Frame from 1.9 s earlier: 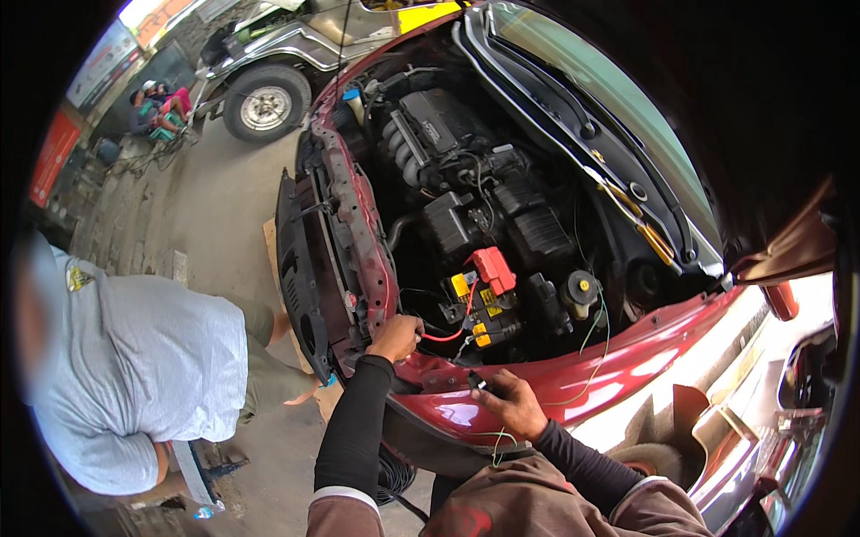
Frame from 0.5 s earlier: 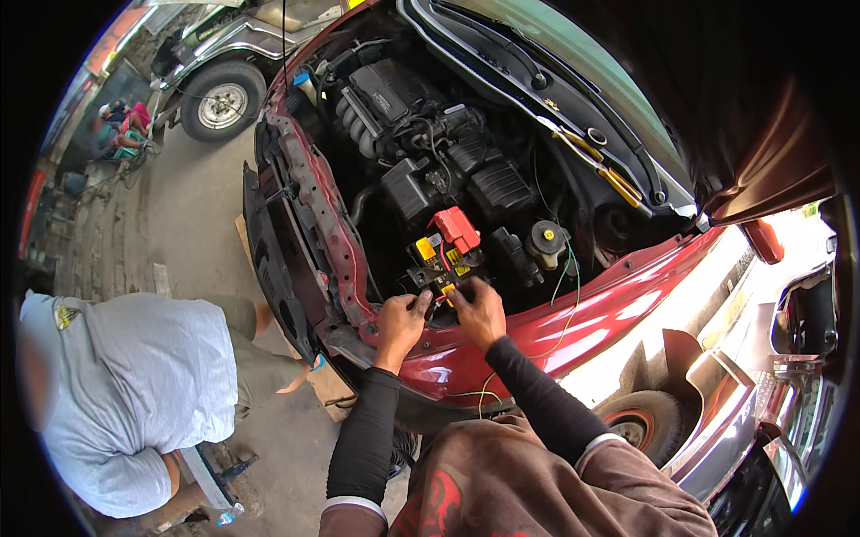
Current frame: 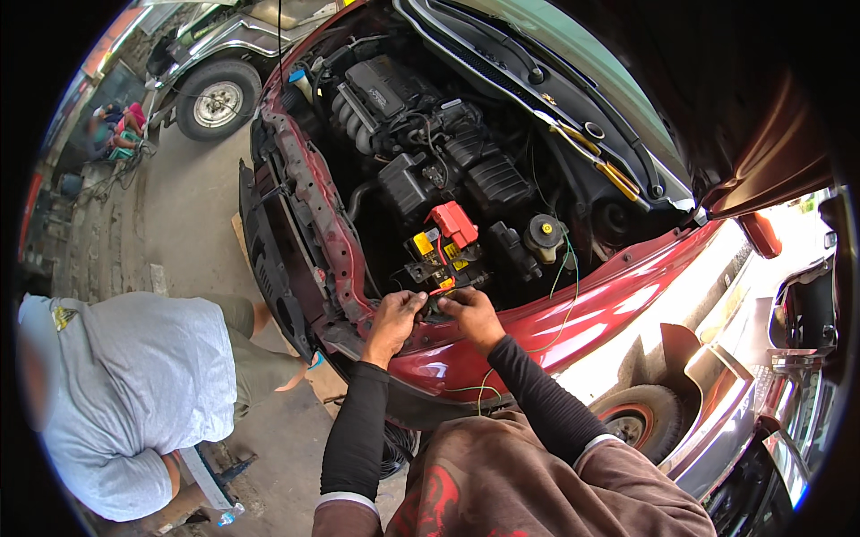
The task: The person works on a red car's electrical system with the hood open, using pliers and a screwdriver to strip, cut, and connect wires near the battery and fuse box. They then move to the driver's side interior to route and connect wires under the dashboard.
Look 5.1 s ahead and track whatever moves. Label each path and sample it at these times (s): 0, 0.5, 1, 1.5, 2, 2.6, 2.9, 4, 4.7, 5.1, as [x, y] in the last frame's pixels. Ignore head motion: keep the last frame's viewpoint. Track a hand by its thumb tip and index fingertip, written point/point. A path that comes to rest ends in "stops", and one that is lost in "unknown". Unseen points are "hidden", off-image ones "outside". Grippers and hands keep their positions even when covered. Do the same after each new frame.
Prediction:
black electrical tape roll: [441, 306] [438, 295] [445, 287] [439, 291] hidden hidden hidden hidden hidden hidden
left hand: [424, 293]/[426, 308] [422, 290]/[415, 297] [443, 302]/[441, 295] [436, 284]/[430, 281] [433, 285]/[433, 278] [437, 293]/[442, 300] [437, 286]/[434, 286] [441, 288]/[433, 293] [441, 288]/[437, 286] [437, 288]/[436, 293]
right hand: [439, 302]/[443, 305] [441, 301]/[436, 289] [453, 293]/[448, 285] [451, 299]/[444, 291] [455, 297]/[448, 290] [457, 298]/[450, 292] [455, 303]/[448, 297] [455, 298]/[446, 291] [458, 295]/[448, 291] [452, 282]/[463, 270]

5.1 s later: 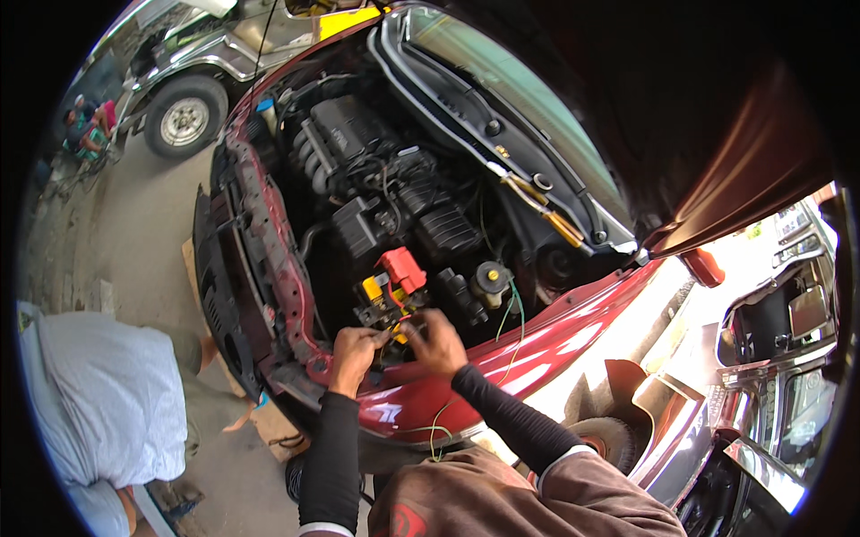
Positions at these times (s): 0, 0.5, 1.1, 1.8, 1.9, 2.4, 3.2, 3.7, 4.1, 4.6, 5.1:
black electrical tape roll: hidden hidden [531, 153] [517, 164] stops
red and black wire harness with relay: [390, 329] [386, 307] [366, 326] [314, 300] [314, 296] [319, 281] [323, 307] [342, 310] [351, 326] [361, 328] [356, 334]
left hand: [386, 332]/[385, 337] [379, 315]/[380, 327] [354, 327]/[347, 333] [328, 329]/[318, 328] [333, 334]/[320, 325] [341, 332]/[320, 304] [352, 332]/[337, 323] [348, 323]/[346, 310] [384, 336]/[379, 322] [380, 330]/[373, 329] [368, 338]/[375, 337]
right hand: [402, 326]/[412, 315] [397, 368]/[393, 355] [521, 153]/[528, 138] [349, 296]/[349, 288] [350, 292]/[350, 285] [358, 267]/[350, 256] [358, 324]/[335, 303] [380, 318]/[369, 309] [396, 318]/[383, 307] [393, 318]/[393, 313] [387, 340]/[389, 333]

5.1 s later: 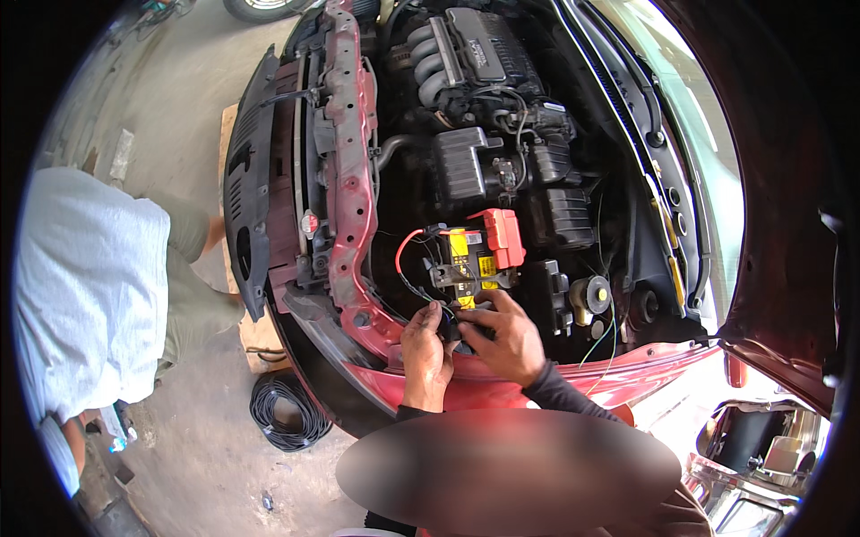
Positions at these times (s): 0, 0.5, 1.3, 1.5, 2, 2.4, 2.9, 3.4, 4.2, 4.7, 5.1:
red and black wire harness with relay: [423, 294] [419, 313] [430, 341] [430, 343] [434, 354] [437, 353] [429, 341] [421, 333] [428, 313] [391, 245] [396, 235]
left hand: [432, 302]/[441, 303] [428, 330]/[438, 333] [430, 344]/[432, 349] [425, 346]/[431, 352] [437, 348]/[436, 362] [444, 349]/[445, 354] [438, 348]/[433, 349] [428, 340]/[426, 343] [433, 320]/[440, 330] [404, 268]/[403, 271] [407, 252]/[403, 250]
right hand: [467, 321]/[469, 312] [431, 318]/[410, 307] [438, 338]/[437, 328] [438, 338]/[435, 326] [441, 341]/[435, 328] [447, 339]/[437, 326] [449, 337]/[443, 318] [446, 315]/[443, 300] [461, 378]/[455, 347] [453, 242]/[437, 215] [439, 227]/[429, 213]

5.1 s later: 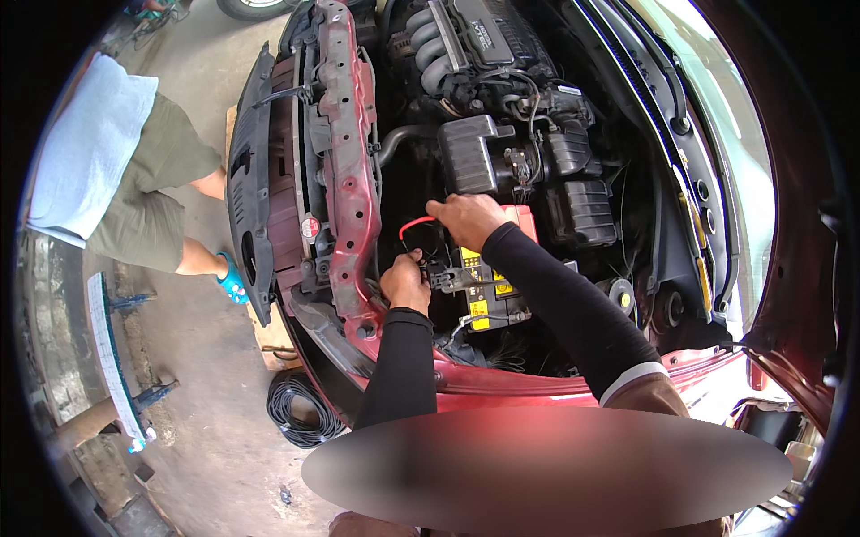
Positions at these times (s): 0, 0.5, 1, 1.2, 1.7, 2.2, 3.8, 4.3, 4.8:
red and black wire harness with relay: [403, 235] [409, 239] [409, 237] [410, 242] [414, 241] [419, 242] [410, 266] [417, 261] [422, 250]
left hand: [416, 251]/[412, 249] [421, 261]/[421, 261] [415, 264]/[419, 267] [412, 263]/[416, 268] [419, 263]/[423, 266] [416, 269]/[416, 277] [410, 253]/[416, 256] [428, 280]/[419, 261] [425, 270]/[416, 253]
right hand: [449, 225]/[438, 211] [455, 229]/[443, 214] [453, 239]/[443, 210] [449, 239]/[446, 218] [445, 241]/[441, 218] [456, 231]/[448, 216] [437, 285]/[435, 271] [440, 272]/[431, 275] [441, 277]/[441, 278]

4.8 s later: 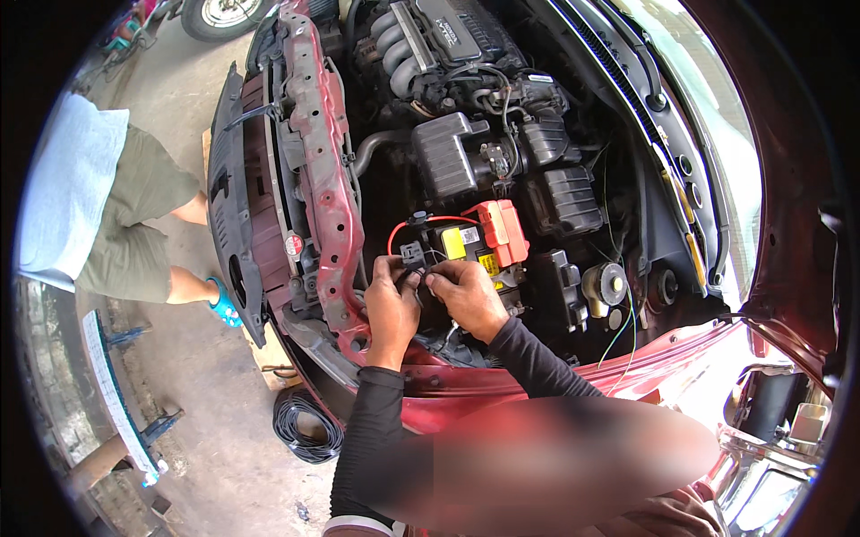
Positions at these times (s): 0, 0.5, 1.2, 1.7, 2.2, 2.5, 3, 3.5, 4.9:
red and black wire harness with relay: [407, 256] [405, 267] [418, 280] [430, 288] [429, 291] [430, 299] [430, 296] [430, 300] [410, 252]
left hand: [412, 275]/[402, 259] [400, 278]/[401, 270] [421, 295]/[426, 284] [421, 297]/[426, 282] [417, 298]/[427, 282] [412, 303]/[426, 286] [418, 302]/[423, 288] [415, 308]/[423, 293] [476, 325]/[477, 311]
right hand: [429, 281]/[429, 281] [498, 339]/[497, 330] [450, 315]/[443, 285] [436, 303]/[442, 279] [439, 311]/[439, 302] [435, 326]/[442, 287] [435, 314]/[441, 284] [439, 311]/[437, 283] [625, 310]/[629, 291]

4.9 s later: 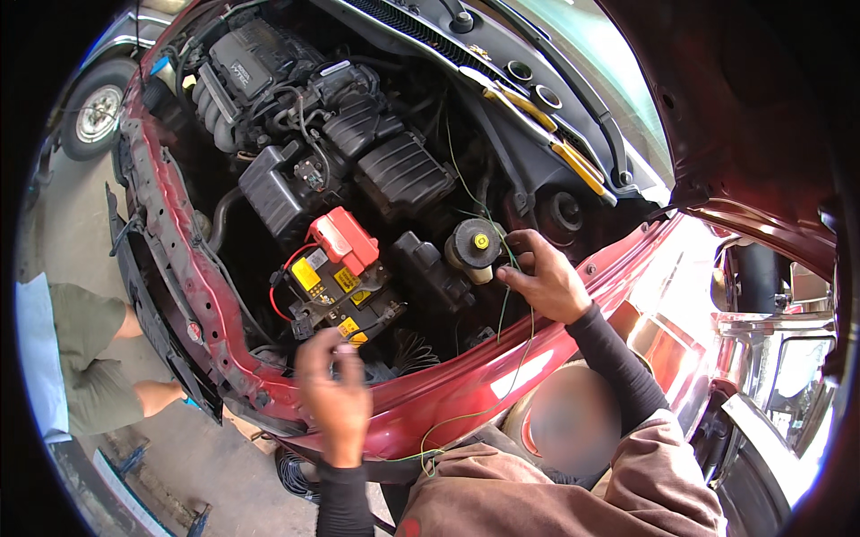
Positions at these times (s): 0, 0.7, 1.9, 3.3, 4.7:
thin green wire: [512, 266] [484, 313] [448, 396] [475, 399] [409, 411]
left hand: [343, 348]/[339, 334] [488, 269]/[508, 285] [437, 367]/[452, 361] [473, 390]/[482, 385] [408, 423]/[419, 425]
right hand: [514, 262]/[515, 238] [493, 395]/[479, 388] [401, 493]/[397, 465] [614, 490]/[616, 482] [540, 405]/[524, 408]

